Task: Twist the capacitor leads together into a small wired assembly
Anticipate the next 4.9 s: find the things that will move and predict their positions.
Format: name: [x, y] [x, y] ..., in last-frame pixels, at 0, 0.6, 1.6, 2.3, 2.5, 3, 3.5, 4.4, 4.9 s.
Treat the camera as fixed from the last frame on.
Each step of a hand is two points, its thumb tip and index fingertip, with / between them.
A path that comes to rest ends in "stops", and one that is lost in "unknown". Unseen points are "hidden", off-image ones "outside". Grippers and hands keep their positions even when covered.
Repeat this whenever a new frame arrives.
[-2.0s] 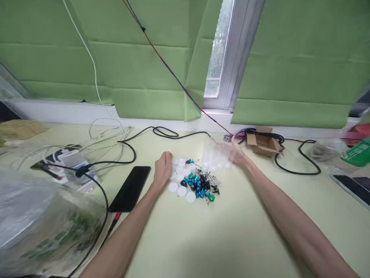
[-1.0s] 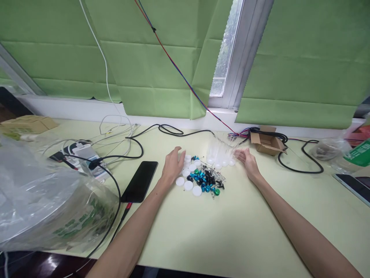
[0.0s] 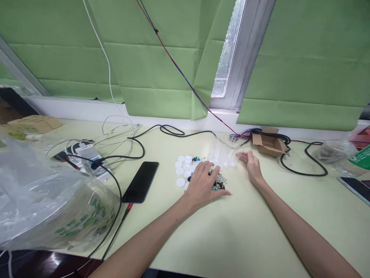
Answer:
left hand: [230, 193]/[221, 168] [179, 154]/[182, 156] [201, 171]/[198, 174] [196, 167]/[198, 169] [195, 168]/[197, 168] [194, 169]/[198, 167] [195, 169]/[198, 165] [196, 159]/[196, 164] [194, 156]/[191, 172]
right hand: [249, 149]/[238, 153] [247, 152]/[242, 156] [210, 183]/[207, 178] [207, 187]/[204, 181] [207, 187]/[203, 181] [205, 191]/[201, 183] [204, 193]/[200, 183] [206, 182]/[205, 172] [201, 180]/[198, 175]

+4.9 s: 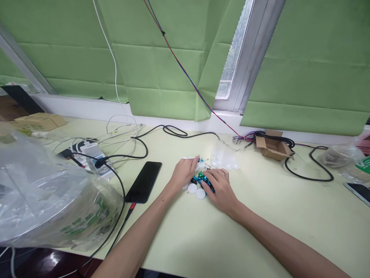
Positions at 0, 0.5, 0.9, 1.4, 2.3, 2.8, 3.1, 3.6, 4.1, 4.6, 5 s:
shiny green round component: hidden hidden hidden hidden hidden hidden [204, 165] [200, 163] [198, 161] [193, 159] [193, 159]
left hand: [199, 157]/[195, 173] [195, 154]/[197, 162] [196, 154]/[198, 164] [198, 166]/[198, 165] [208, 175]/[212, 161] [208, 172]/[214, 164] [206, 167]/[208, 161] [203, 166]/[202, 160] [200, 164]/[201, 159] [199, 161]/[199, 158] [198, 161]/[197, 158]
right hand: [205, 182]/[201, 176] [200, 188]/[195, 175] [200, 188]/[196, 176] [204, 184]/[200, 172] [214, 178]/[209, 165] [213, 179]/[207, 168] [214, 178]/[213, 166] [209, 178]/[206, 173] [209, 179]/[205, 175] [207, 169]/[199, 171] [202, 170]/[202, 176]

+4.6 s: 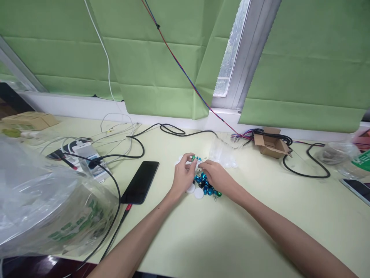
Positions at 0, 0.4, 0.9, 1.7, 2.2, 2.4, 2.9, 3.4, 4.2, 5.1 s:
shiny green round component: [190, 158] [191, 157] [192, 159] [193, 158] [202, 163] [203, 163] [203, 163] [203, 163] [202, 162] [200, 165]
left hand: [197, 160]/[196, 157] [196, 160]/[195, 156] [197, 160]/[196, 158] [198, 158]/[195, 157] [206, 166]/[204, 162] [207, 166]/[205, 161] [207, 167]/[206, 162] [208, 167]/[205, 163] [205, 164]/[205, 161] [202, 161]/[202, 163]
right hand: [205, 168]/[197, 170] [200, 169]/[200, 175] [199, 168]/[199, 173] [205, 150]/[203, 153] [208, 146]/[207, 149] [207, 147]/[206, 150] [207, 148]/[204, 151] [205, 150]/[202, 153] [204, 152]/[201, 156] [209, 155]/[205, 153]

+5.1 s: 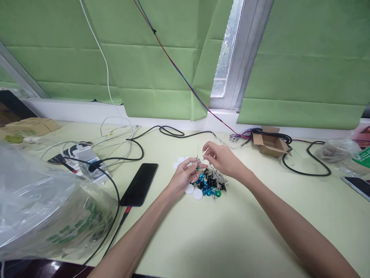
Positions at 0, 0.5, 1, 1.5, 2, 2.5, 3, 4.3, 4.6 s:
shiny green round component: [198, 166] [197, 168] [197, 170] [194, 167] [192, 166] [191, 166] stops
thin metal lead pin: [198, 153] [199, 154] [198, 155] [194, 151] [193, 151] [192, 151] [193, 152] [193, 152] [190, 152]
left hand: [200, 162]/[200, 164] [198, 161]/[202, 164] [199, 162]/[201, 166] [196, 159]/[197, 163] [194, 159]/[197, 162] [193, 158]/[194, 162] stops
right hand: [207, 156]/[203, 154] [209, 156]/[207, 158] [209, 156]/[205, 158] [212, 160]/[209, 160] [202, 170]/[201, 173] [188, 193]/[188, 198] [186, 192]/[188, 198] [186, 191]/[187, 195] [185, 192]/[186, 196]

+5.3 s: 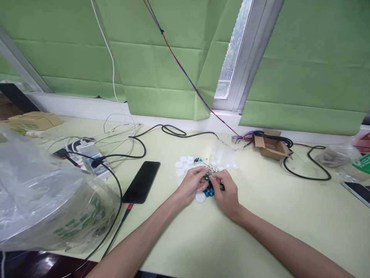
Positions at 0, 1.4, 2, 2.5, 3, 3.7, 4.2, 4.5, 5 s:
shiny green round component: [207, 177] [211, 180] [200, 169] [197, 167] stops
thin metal lead pin: [209, 165] [213, 169] [200, 157] [197, 154] stops
left hand: [212, 168]/[210, 175] [215, 172]/[215, 177] [203, 161]/[203, 167] [200, 159]/[200, 165] stops
right hand: [214, 177]/[212, 181] [215, 174]/[214, 178] [218, 174]/[215, 174] [214, 169]/[210, 169] [217, 172]/[212, 172] [212, 170]/[205, 169] [207, 168]/[204, 172] stops

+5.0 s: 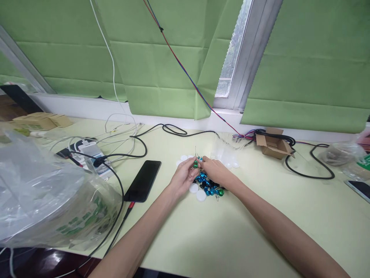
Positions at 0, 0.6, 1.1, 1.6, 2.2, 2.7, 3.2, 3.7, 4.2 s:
right hand: [207, 168]/[203, 170] [205, 167]/[202, 169] [203, 166]/[201, 166] [204, 164]/[204, 169] [205, 155]/[202, 158] [206, 154]/[204, 157] [210, 170]/[208, 170] [209, 175]/[208, 177] [207, 174]/[208, 179]

